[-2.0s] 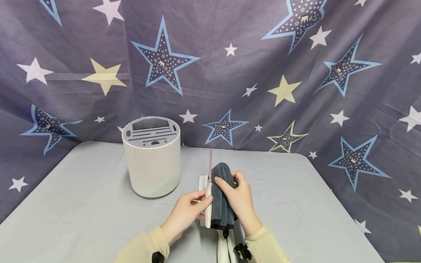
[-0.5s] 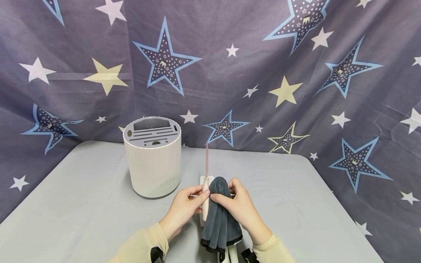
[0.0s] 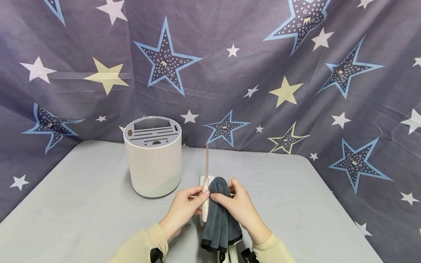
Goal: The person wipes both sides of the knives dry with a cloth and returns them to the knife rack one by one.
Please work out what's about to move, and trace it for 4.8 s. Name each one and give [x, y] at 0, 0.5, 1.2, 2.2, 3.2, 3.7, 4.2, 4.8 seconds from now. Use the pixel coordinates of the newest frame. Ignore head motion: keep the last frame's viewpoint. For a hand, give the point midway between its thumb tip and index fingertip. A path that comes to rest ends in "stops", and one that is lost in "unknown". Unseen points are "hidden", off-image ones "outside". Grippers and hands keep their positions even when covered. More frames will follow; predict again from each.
small pink knife: [207, 183] [210, 184] [212, 186] [213, 188] [209, 185] [208, 185] [210, 187] [213, 190]
dark gray cloth: [220, 213] [224, 206] [228, 194] [228, 190] [223, 204] [221, 209] [224, 203] [227, 196]
left hand: [203, 190] [206, 192] [210, 194] [210, 197] [205, 194] [204, 194] [206, 195] [208, 199]
right hand: [214, 192] [216, 185] [220, 174] [220, 172] [216, 185] [215, 190] [217, 184] [220, 179]

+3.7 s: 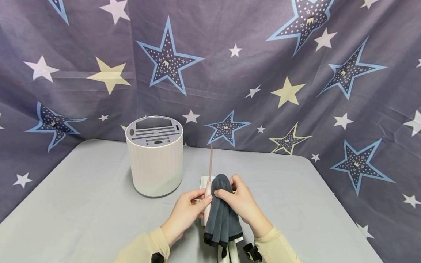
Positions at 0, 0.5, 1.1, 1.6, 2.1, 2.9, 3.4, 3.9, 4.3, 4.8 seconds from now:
small pink knife: [209, 185] [211, 187] [214, 190] [211, 188] [205, 186] [200, 182] [203, 183] [204, 182] [208, 183] [210, 186]
dark gray cloth: [222, 209] [225, 203] [228, 196] [226, 193] [226, 193] [226, 194] [226, 194] [227, 191] stops
left hand: [205, 194] [207, 195] [209, 199] [205, 199] [204, 195] [195, 187] [199, 189] [200, 188] [203, 190] [206, 193]
right hand: [216, 190] [218, 184] [222, 179] [224, 175] [227, 175] [228, 177] [229, 177] [228, 174] [224, 173] [220, 173]

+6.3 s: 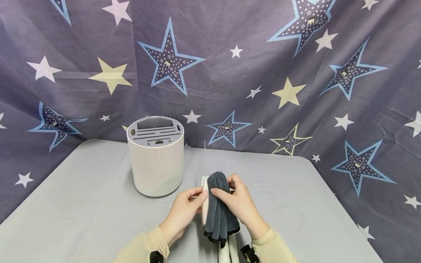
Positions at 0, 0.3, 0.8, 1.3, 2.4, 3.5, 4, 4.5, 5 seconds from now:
small pink knife: [205, 182] [204, 180] [207, 184] [211, 187] [216, 192] [213, 188] [212, 187] [212, 188] [214, 190]
dark gray cloth: [220, 206] [219, 209] [221, 207] [224, 202] [230, 195] [226, 202] [224, 206] [225, 206] [228, 204]
left hand: [201, 190] [200, 189] [203, 191] [207, 195] [213, 200] [210, 196] [209, 195] [209, 196] [211, 199]
right hand: [213, 187] [212, 189] [213, 187] [216, 182] [224, 175] [219, 183] [218, 187] [218, 186] [220, 184]

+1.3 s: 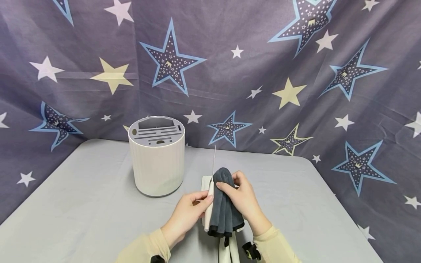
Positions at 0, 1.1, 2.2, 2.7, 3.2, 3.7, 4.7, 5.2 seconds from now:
small pink knife: [211, 186] [216, 191] [214, 188] [212, 187] [213, 188] [215, 189] [207, 176] [202, 165]
dark gray cloth: [225, 202] [231, 194] [227, 202] [225, 206] [226, 206] [228, 203] [231, 195] [232, 196]
left hand: [207, 194] [213, 200] [210, 196] [209, 195] [210, 195] [212, 198] [198, 185] [185, 168]
right hand: [217, 181] [225, 175] [220, 183] [218, 187] [218, 186] [220, 183] [233, 177] [234, 178]

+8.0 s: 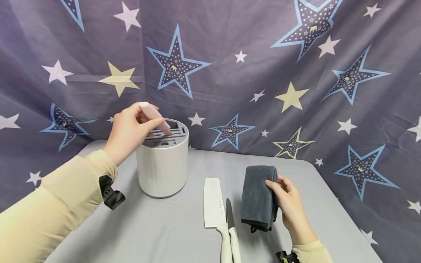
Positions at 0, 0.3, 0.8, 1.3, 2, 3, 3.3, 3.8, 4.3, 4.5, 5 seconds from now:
small pink knife: [164, 127] [167, 131] [170, 132] stops
dark gray cloth: [260, 197] [259, 199] [258, 200] [259, 199] [264, 199] [265, 204] [262, 207] [255, 214] stops
white cleaver: [216, 218] [216, 218] [216, 218] [216, 218] [216, 218] [216, 218] [216, 218] [217, 219] [214, 218] [208, 216] [196, 208]
left hand: [157, 117] [159, 120] [160, 123] [158, 113] [189, 146] [210, 218] [218, 236] [221, 248] [216, 247] [210, 245] [193, 231]
right hand: [262, 177] [262, 179] [261, 180] [262, 179] [268, 179] [268, 183] [264, 186] [255, 193] stops

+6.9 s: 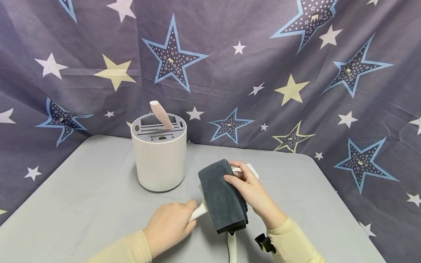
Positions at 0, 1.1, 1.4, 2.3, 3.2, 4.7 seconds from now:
dark gray cloth: [222, 196] [222, 197] [223, 198] [220, 195] [227, 190] [248, 182]
right hand: [221, 169] [219, 171] [218, 172] [203, 186] [213, 183] [234, 173]

